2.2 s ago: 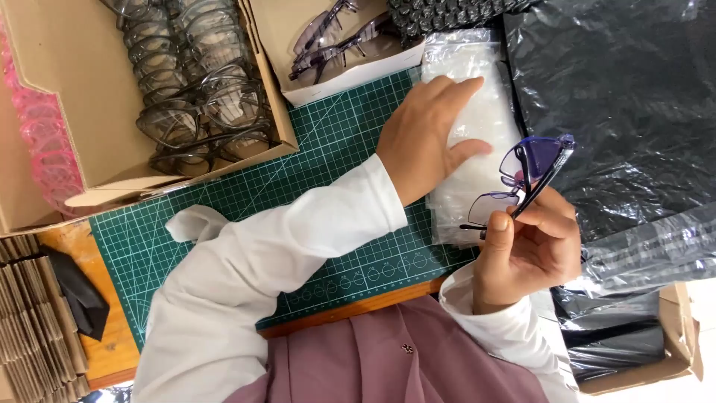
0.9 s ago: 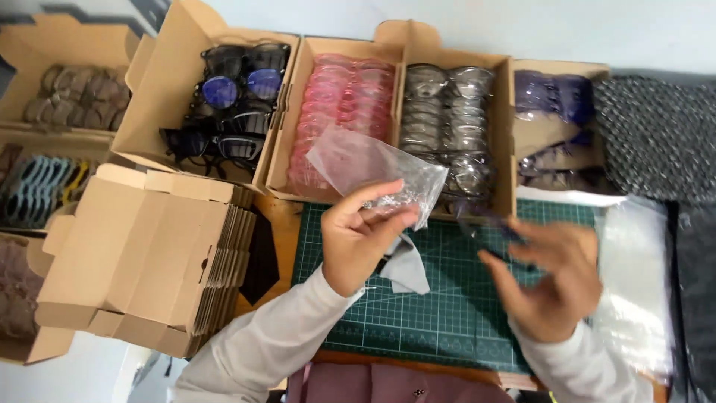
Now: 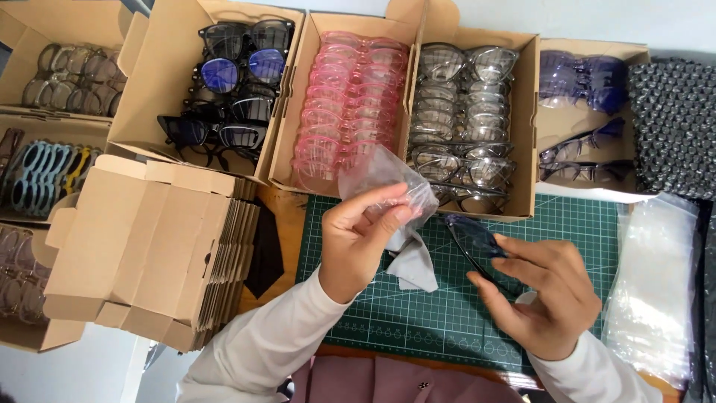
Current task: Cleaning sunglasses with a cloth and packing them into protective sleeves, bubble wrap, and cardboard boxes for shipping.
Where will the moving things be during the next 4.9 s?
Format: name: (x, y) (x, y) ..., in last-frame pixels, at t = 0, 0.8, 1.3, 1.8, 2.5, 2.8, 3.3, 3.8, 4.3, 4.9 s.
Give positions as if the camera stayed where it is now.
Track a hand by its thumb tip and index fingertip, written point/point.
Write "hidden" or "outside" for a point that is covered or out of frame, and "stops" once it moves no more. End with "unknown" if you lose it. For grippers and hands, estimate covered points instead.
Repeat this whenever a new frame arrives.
purple-framed glasses: (481, 253) (474, 259) (473, 260) (455, 257) (427, 233) (424, 239) (410, 235) (420, 231) (407, 225) (411, 236)
clear plastic sleeve: (387, 188) (372, 193) (377, 217) (385, 191) (348, 179) (357, 188) (379, 210) (406, 210) (405, 221) (407, 232)
left hand: (407, 213)/(406, 188) (405, 215)/(405, 206) (431, 265)/(426, 231) (440, 243)/(385, 175) (399, 207)/(293, 160) (418, 226)/(297, 172) (434, 240)/(331, 178) (421, 250)/(325, 194) (436, 260)/(392, 194) (445, 268)/(430, 218)
right hand: (468, 275)/(496, 265) (466, 291)/(488, 276) (456, 297)/(478, 274) (451, 293)/(467, 275) (476, 270)/(478, 274) (470, 283)/(471, 283) (468, 299)/(457, 282) (457, 302)/(456, 293) (465, 306)/(463, 291) (467, 296)/(469, 287)

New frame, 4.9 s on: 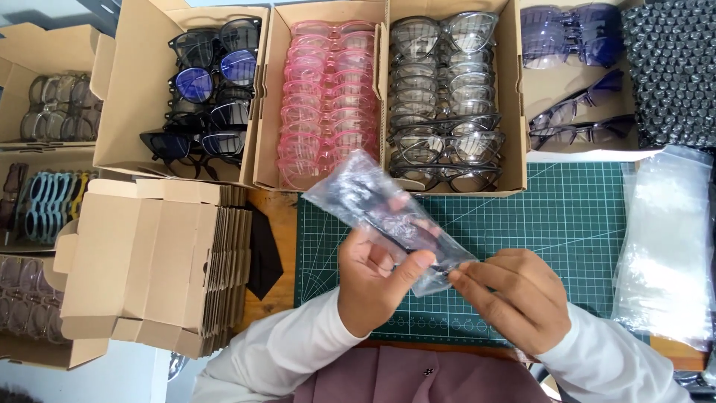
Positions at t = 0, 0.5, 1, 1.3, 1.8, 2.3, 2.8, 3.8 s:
purple-framed glasses: (392, 226) (415, 225) (425, 230) (459, 245) (604, 281) (645, 268) (656, 269) (423, 322)
clear plastic sleeve: (387, 222) (413, 214) (429, 214) (462, 239) (609, 277) (643, 265) (656, 263) (421, 322)
black bubble wrap sheet: (672, 74) (672, 74) (672, 74) (672, 74) (672, 74) outside (694, 50) (392, 251)
left hand: (429, 255)/(410, 205) (447, 271)/(417, 217) (448, 274)/(372, 179) (466, 290)/(476, 238) (590, 298)/(594, 286) (608, 99)/(685, 98) (689, 116)/(623, 146) (407, 373)/(395, 353)
right hand: (456, 281)/(456, 272) (441, 293)/(439, 295) (437, 294)/(438, 286) (454, 301)/(519, 264) (572, 305)/(617, 288) (629, 307)/(664, 286) (638, 304)/(667, 282) (464, 316)/(447, 312)

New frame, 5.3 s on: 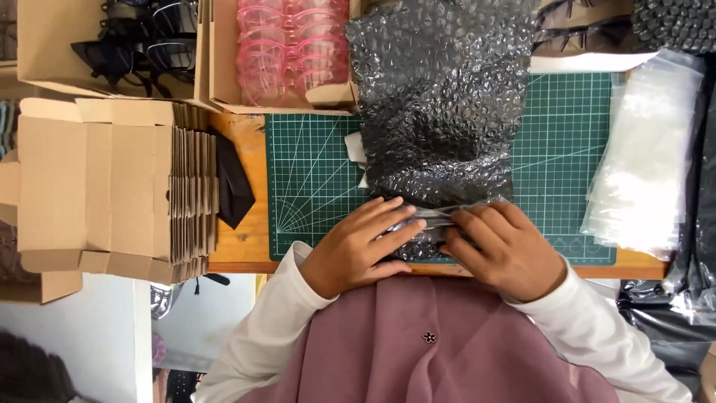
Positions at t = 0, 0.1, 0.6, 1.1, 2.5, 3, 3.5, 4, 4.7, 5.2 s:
black bubble wrap sheet: (441, 123) (438, 123) (435, 122) (439, 127) (436, 142) (427, 159) (430, 163) (424, 161) (420, 190) (421, 185)
left hand: (416, 271)/(424, 224) (415, 269)/(424, 224) (398, 234)/(409, 218) (395, 246)/(395, 215) (402, 234)/(406, 208) (404, 238)/(407, 219) (394, 227)/(384, 174) (388, 211)/(365, 170) (392, 247)/(401, 217) (380, 214)/(380, 201)
right hand: (443, 238)/(452, 235) (444, 248)/(454, 236) (442, 251)/(440, 232) (456, 239)/(449, 232) (429, 226)/(422, 216) (439, 236)/(436, 218) (445, 215)/(458, 182) (449, 198)/(450, 193) (462, 232)/(453, 217) (458, 219)/(463, 199)

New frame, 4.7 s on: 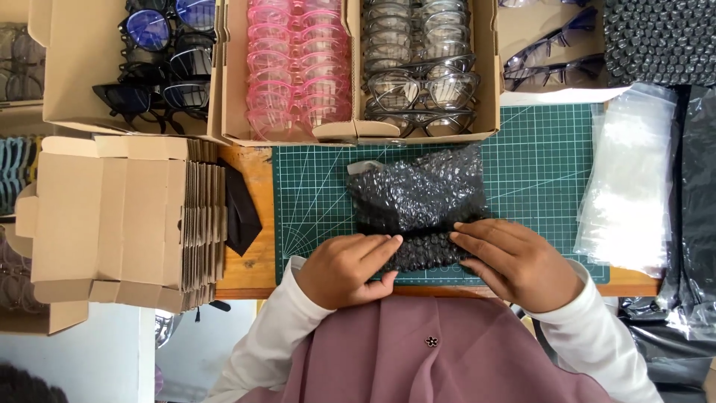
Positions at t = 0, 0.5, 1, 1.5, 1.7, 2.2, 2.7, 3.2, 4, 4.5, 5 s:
black bubble wrap sheet: (420, 213) (421, 209) (415, 214) (423, 229) (417, 233) (383, 236) (306, 235) hidden hidden (290, 225) (290, 225)
foldable cardboard box: (106, 221) (106, 221) (106, 221) (106, 221) (106, 221) (106, 221) (106, 221) (109, 227) (90, 241) (313, 233) (448, 238)
left hand: (395, 270)/(403, 241) (382, 238)/(382, 226) (383, 221)/(362, 195) (381, 244)/(390, 229) (374, 236)/(384, 224) (365, 256)/(368, 241) (249, 244)/(258, 242) (230, 257)/(245, 253) (300, 272)/(283, 245) (241, 289)/(265, 254) (401, 310)/(352, 193)
right hand: (461, 255)/(452, 240) (456, 241)/(461, 222) (464, 217)/(459, 210) (447, 242)/(442, 224) (447, 232)/(443, 219) (383, 226)/(386, 226) (207, 265)/(216, 268) (190, 228)/(208, 238) (143, 307)/(137, 288) (393, 309)/(379, 317) (464, 300)/(473, 306)

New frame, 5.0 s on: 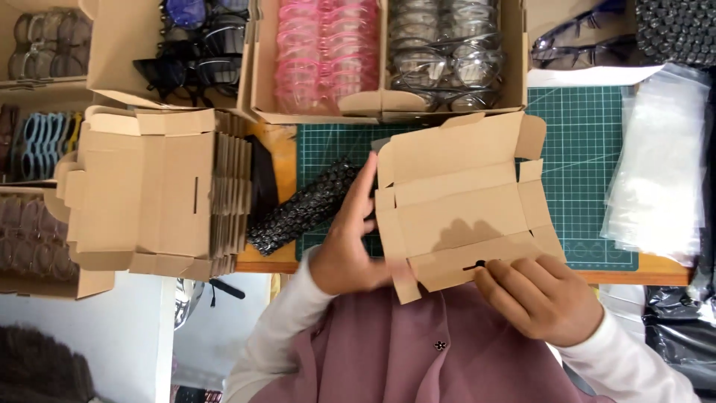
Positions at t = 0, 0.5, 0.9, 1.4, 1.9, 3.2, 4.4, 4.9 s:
foldable cardboard box: (464, 207) (472, 200) (465, 195) (464, 194) (466, 199) (456, 193) stops
left hand: (415, 273)/(370, 161) (400, 264)/(399, 195) (408, 268)/(395, 185) (407, 274)/(386, 165) (418, 267)/(395, 169) (413, 234)/(406, 179) (415, 244)/(413, 176) (426, 271)/(415, 173)
right hand: (479, 273)/(488, 278) (464, 273)/(442, 266) (457, 274)/(438, 268) (451, 275)/(424, 263) (450, 283)/(430, 273) (521, 283)/(505, 221) (553, 260)/(541, 241) (545, 253)/(530, 241)

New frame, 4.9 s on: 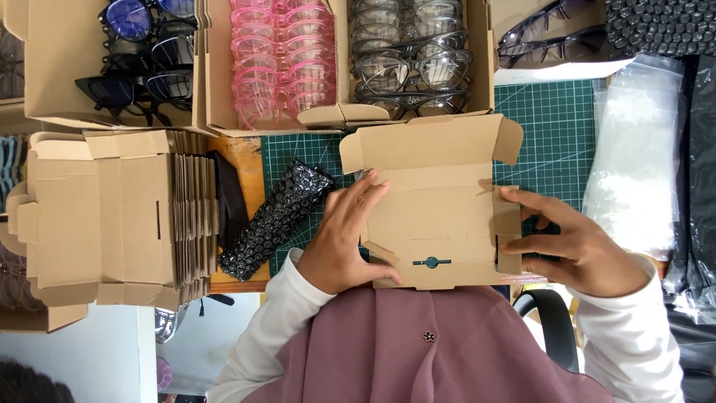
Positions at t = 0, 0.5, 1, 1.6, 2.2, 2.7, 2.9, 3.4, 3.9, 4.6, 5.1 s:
black bubble wrap sheet: (276, 219) (276, 219) (276, 219) (276, 219) (276, 219) (276, 219) (276, 219) (276, 219) (267, 234) (343, 257) (403, 224)
foldable cardboard box: (431, 204) (432, 201) (429, 205) (423, 206) (424, 190) (423, 189) (423, 190) (390, 192) (401, 185) (387, 211) (399, 204)
left hand: (403, 286)/(385, 187) (401, 278)/(384, 184) (371, 244)/(370, 229) (364, 248)/(378, 249) (382, 250)/(376, 207) (380, 253)/(370, 202) (389, 255)/(391, 225) (388, 247)/(387, 250) (380, 259)/(387, 259) (396, 272)/(396, 266) (401, 271)/(383, 264)
right hand: (521, 260)/(505, 249) (501, 249)/(494, 229) (482, 256)/(517, 251) (467, 290)/(471, 231) (501, 225)/(474, 214) (468, 231)/(461, 206) (458, 251)/(449, 229) (380, 227)/(392, 205) (291, 221)/(264, 200) (379, 241)/(359, 230) (439, 237)/(420, 210)

